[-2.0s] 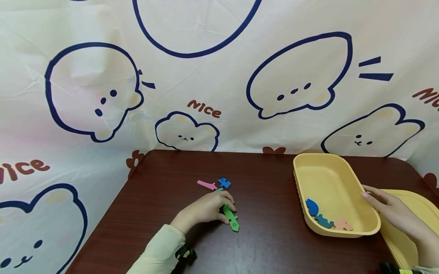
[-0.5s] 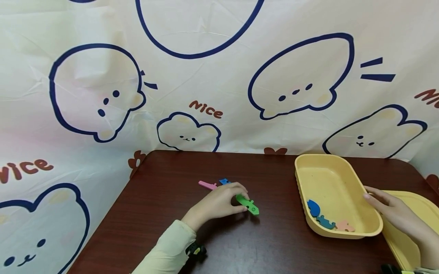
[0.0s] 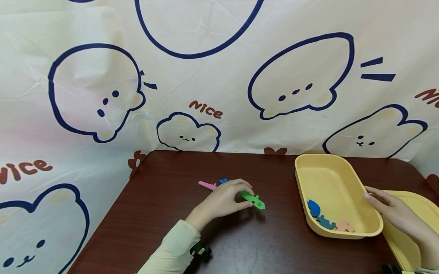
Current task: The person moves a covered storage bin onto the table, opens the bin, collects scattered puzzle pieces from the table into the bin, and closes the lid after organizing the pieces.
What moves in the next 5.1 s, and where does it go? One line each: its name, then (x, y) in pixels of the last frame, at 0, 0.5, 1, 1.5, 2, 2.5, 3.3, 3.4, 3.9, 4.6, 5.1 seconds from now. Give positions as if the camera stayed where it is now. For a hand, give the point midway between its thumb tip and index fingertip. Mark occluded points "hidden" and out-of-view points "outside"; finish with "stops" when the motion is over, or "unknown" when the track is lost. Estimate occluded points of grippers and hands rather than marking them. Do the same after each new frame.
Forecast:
long green puzzle piece: (253, 200) (260, 198) (268, 198) (278, 198) (290, 197) (301, 198) (316, 201) (318, 201) (328, 200) (337, 203) (340, 204)
left hand: (249, 201) (256, 199) (263, 199) (273, 198) (285, 197) (296, 198) (311, 201) (313, 201) (323, 200) (332, 203) (335, 204)

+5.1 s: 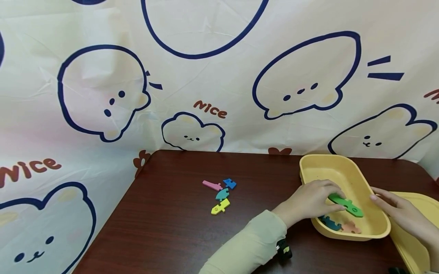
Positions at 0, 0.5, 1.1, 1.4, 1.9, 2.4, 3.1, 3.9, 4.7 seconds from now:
long green puzzle piece: (346, 205) (346, 207) (337, 218) stops
left hand: (341, 204) (339, 207) (341, 209) (340, 206) (334, 200) (321, 198) (302, 195) (274, 191) (254, 191)

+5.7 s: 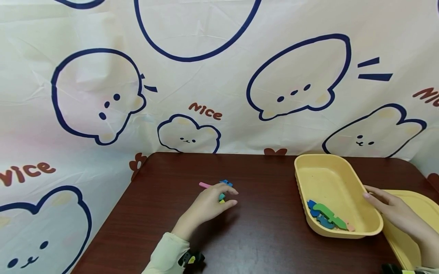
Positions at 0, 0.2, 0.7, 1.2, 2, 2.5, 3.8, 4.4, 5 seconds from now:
yellow puzzle piece: (222, 202) (222, 202) (222, 202) (219, 205) (219, 209) (222, 210) (231, 207) (237, 203) (250, 199)
left hand: (233, 198) (230, 200) (224, 203) (221, 205) (220, 209) (223, 212) (232, 208) (239, 204) (252, 201)

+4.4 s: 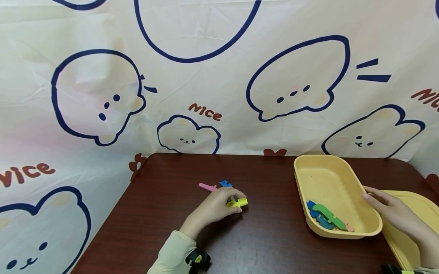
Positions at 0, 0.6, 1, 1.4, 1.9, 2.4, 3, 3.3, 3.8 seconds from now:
yellow puzzle piece: (237, 203) (250, 200) (259, 200) (266, 198) (275, 195) (284, 192) (291, 192) (294, 191) (302, 189)
left hand: (239, 204) (251, 201) (260, 201) (268, 200) (277, 197) (287, 195) (292, 195) (297, 195) (304, 194)

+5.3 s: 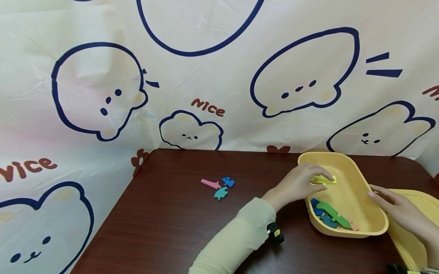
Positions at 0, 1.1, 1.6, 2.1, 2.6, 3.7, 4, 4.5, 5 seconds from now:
yellow puzzle piece: (324, 180) (325, 185) (324, 187) (320, 195) stops
left hand: (326, 185) (328, 191) (326, 191) (327, 190) (324, 185) (294, 177) (286, 178) (270, 177) (257, 176)

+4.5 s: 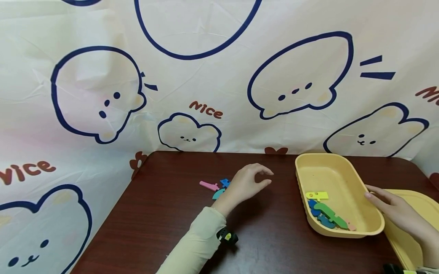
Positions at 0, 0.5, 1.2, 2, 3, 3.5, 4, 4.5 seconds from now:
left hand: (268, 178) (254, 177) (241, 181) (233, 183) stops

